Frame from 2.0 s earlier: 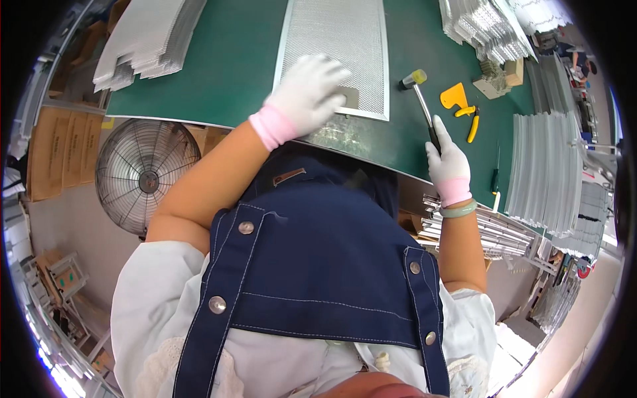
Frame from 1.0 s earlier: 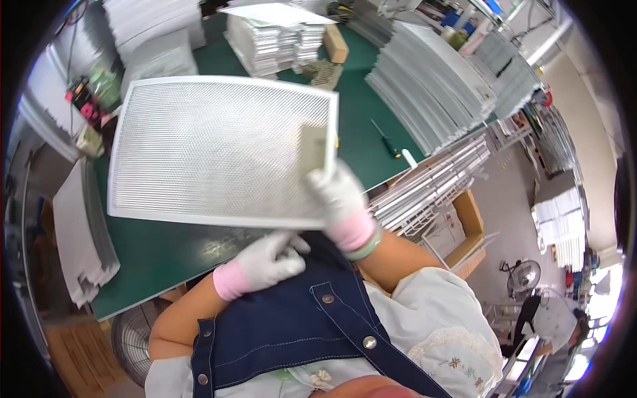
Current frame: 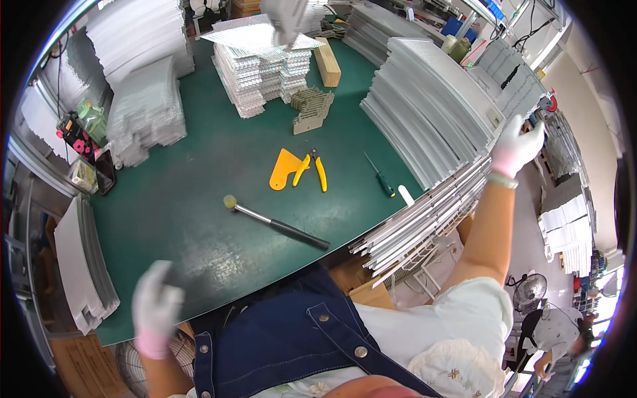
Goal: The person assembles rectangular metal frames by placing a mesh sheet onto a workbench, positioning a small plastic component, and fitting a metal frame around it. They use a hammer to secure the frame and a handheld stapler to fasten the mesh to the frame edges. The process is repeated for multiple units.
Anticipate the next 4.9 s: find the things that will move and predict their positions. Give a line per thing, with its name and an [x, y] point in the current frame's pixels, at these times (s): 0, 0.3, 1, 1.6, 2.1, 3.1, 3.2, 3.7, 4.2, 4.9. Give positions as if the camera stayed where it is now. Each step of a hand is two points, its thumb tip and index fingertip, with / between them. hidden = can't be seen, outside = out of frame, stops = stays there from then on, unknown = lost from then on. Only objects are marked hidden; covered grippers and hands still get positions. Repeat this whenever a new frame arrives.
black-handled hammer: [276, 224] [269, 221] [364, 152] [350, 149] [348, 160] stops
fine notched mesh sheet: [77, 267] [77, 267] [80, 265] [86, 241] [157, 220] [157, 220] [157, 220] hidden hidden hidden
coarse notched mesh sheet: [144, 104] [144, 104] [144, 104] [144, 104] [144, 104] [127, 118] [136, 136] [195, 227] [195, 224] [190, 225]
left hand: [164, 291]/[155, 269] [73, 317]/[65, 308] [78, 313]/[68, 312] [87, 300]/[78, 290] [109, 153]/[104, 157] [102, 145]/[100, 137] [114, 160]/[106, 154] [185, 261]/[163, 251] [188, 259]/[167, 253] [182, 259]/[157, 247]
right hand: [516, 119]/[533, 121] [294, 236]/[294, 218] [362, 165]/[366, 157] [332, 160]/[338, 139] [205, 198]/[197, 174] [177, 104]/[183, 78] [184, 122]/[191, 95] [235, 240]/[247, 205] [234, 236]/[245, 202] [236, 233]/[241, 200]

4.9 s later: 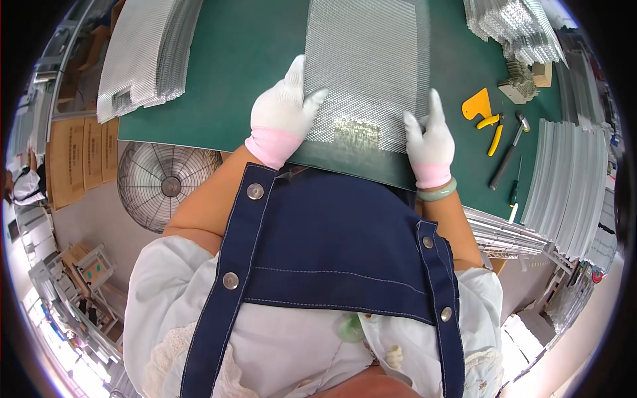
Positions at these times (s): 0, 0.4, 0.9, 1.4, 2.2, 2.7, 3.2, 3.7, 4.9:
shiny notched mesh sheet: outside outside outside outside outside outside outside hidden [361, 74]
left hand: [326, 92]/[299, 58] [324, 96]/[299, 60] [322, 98]/[298, 73] [317, 102]/[298, 74] [318, 117]/[320, 72] [320, 119]/[321, 73] [318, 120]/[318, 74] [321, 108]/[309, 69] [327, 79]/[297, 73]
right hand: [404, 115]/[432, 92] [402, 122]/[431, 99] [397, 120]/[415, 100] [397, 120]/[411, 100] [417, 25]/[435, 30] [330, 31]/outside [529, 1]/[556, 25] unknown

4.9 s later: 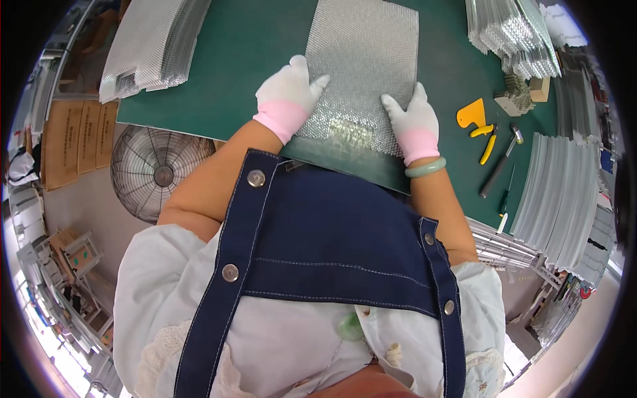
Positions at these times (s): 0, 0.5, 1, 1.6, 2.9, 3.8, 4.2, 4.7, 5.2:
shiny notched mesh sheet: [360, 78] [363, 77] [359, 81] [368, 69] [360, 102] [353, 112] [352, 121] [353, 123] [350, 140]
gray plastic latch: hidden hidden hidden hidden [370, 197] [343, 176] [343, 175] [344, 179] [342, 186]
left hand: [327, 80]/[298, 72] [328, 80]/[299, 75] [334, 90]/[298, 74] [325, 151]/[323, 123] [304, 148]/[304, 156] [312, 151]/[320, 152] [317, 161]/[328, 162] [327, 171]/[329, 175] [316, 204]/[303, 207]
right hand: [385, 98]/[420, 85] [384, 99]/[421, 92] [380, 108]/[412, 102] [363, 164]/[378, 140] [393, 203]/[388, 190] [355, 185]/[349, 172] [354, 183]/[348, 172] [380, 177]/[364, 170] [358, 194]/[341, 195]

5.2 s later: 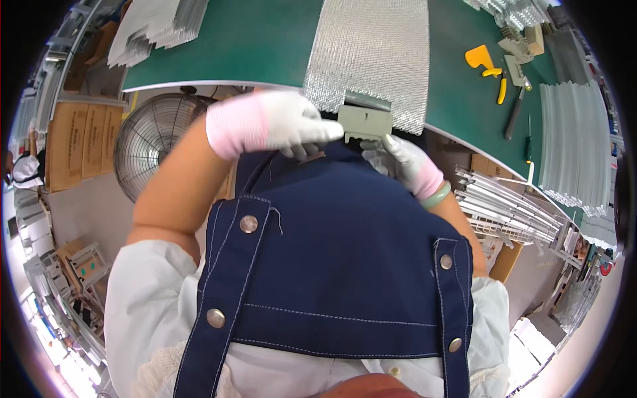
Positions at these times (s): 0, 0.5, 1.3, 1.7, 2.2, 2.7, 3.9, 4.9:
shiny notched mesh sheet: [369, 55] [378, 42] [379, 48] [380, 58] [382, 64] [396, 38] [386, 29] [386, 29]
gray plastic latch: [365, 122] [376, 106] [381, 103] [386, 121] [390, 122] [386, 93] [387, 79] [387, 79]
bent aluminum frame strip: hidden hidden hidden hidden hidden [490, 223] [497, 191] [372, 123]
left hand: [341, 125]/[325, 142] [369, 73]/[387, 51] [391, 86]/[403, 55] [396, 97]/[406, 67] [396, 97]/[409, 72] [370, 113]/[408, 81] [475, 170]/[493, 160] [327, 42]/[311, 43]
right hand: [384, 128]/[363, 140] [377, 105]/[364, 115] [386, 104]/[367, 114] [393, 114]/[375, 126] [393, 119]/[376, 123] [469, 200]/[463, 206] [535, 225]/[533, 219] [440, 97]/[450, 87]

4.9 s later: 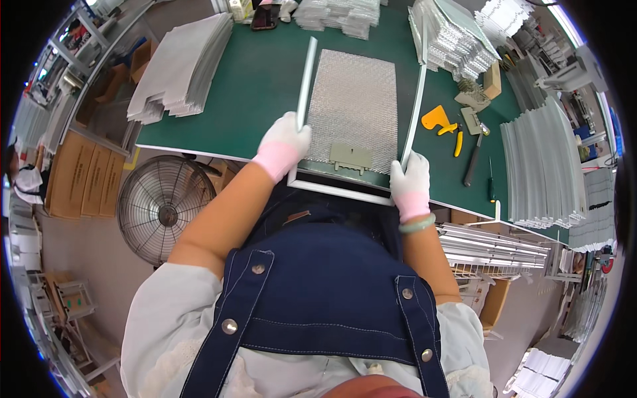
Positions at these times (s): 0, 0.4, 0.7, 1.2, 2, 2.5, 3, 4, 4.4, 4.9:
shiny notched mesh sheet: [353, 107] [353, 107] [344, 143] [346, 137] [343, 137] [347, 149] [347, 151] [345, 155] stops
gray plastic latch: [350, 156] [350, 156] [338, 199] [341, 184] [338, 182] [342, 194] [342, 196] [343, 199] [341, 202] [333, 215]
bent aluminum frame strip: [341, 192] [338, 232] [334, 232] [334, 216] [336, 212] [338, 211] [337, 213] [337, 215] [335, 218] [328, 231]
left hand: [304, 127]/[293, 126] [297, 184]/[278, 192] [293, 193]/[293, 199] [296, 182]/[301, 183] [297, 171]/[298, 169] [306, 186]/[309, 183] [305, 200]/[312, 186] [312, 183]/[318, 185] [296, 181]/[297, 184] [301, 166]/[304, 171]
right hand: [397, 163]/[406, 153] [386, 201]/[401, 193] [387, 208]/[388, 203] [392, 192]/[382, 192] [383, 190]/[381, 187] [386, 189]/[380, 187] [381, 192]/[375, 187] [381, 195]/[372, 195] [386, 196]/[377, 195] [386, 195]/[376, 185]

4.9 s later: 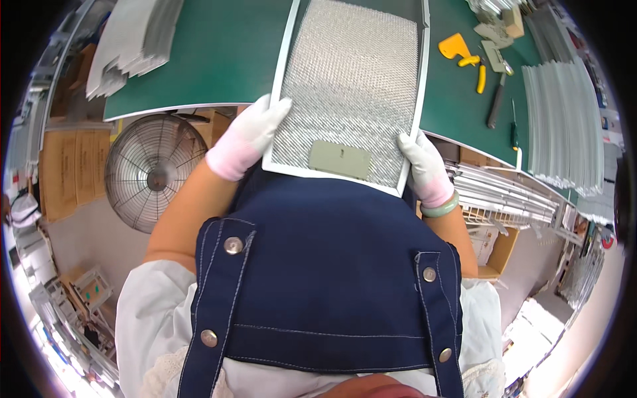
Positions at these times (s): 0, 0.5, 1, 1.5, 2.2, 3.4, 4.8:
shiny notched mesh sheet: [350, 88] [366, 63] [374, 47] [389, 25] [407, 12] [344, 145] outside
gray plastic latch: [339, 159] [349, 158] [356, 167] [354, 168] [412, 164] [470, 195] [397, 64]
bent aluminum frame strip: [333, 178] [336, 178] [346, 185] [347, 187] [411, 179] [472, 216] [392, 77]
left hand: [294, 102]/[299, 106] [306, 66]/[311, 68] [306, 33]/[308, 34] outside outside [384, 66]/[371, 43] unknown
right hand: [403, 133]/[389, 120] [411, 132]/[402, 117] [444, 110]/[435, 91] [440, 112]/[433, 88] [500, 64]/[477, 65] [433, 78]/[455, 83] [533, 31]/[528, 20]

